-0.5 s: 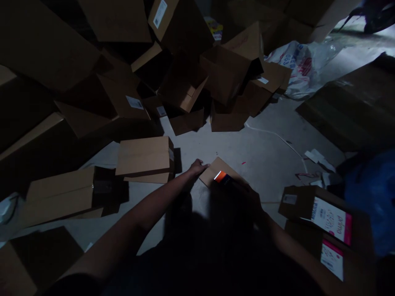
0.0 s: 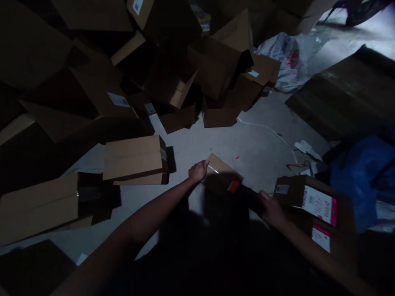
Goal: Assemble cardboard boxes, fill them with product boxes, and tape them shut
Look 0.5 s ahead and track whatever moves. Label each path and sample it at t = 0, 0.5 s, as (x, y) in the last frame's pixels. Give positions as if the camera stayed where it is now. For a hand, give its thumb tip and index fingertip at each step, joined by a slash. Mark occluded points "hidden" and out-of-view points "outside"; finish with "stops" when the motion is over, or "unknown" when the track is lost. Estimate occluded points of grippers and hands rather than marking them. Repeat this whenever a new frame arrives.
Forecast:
orange and blue tape dispenser: (242, 192) (254, 204)
left hand: (209, 160)/(207, 164) (233, 193)/(238, 181)
right hand: (255, 204)/(246, 190) (271, 218)/(260, 204)

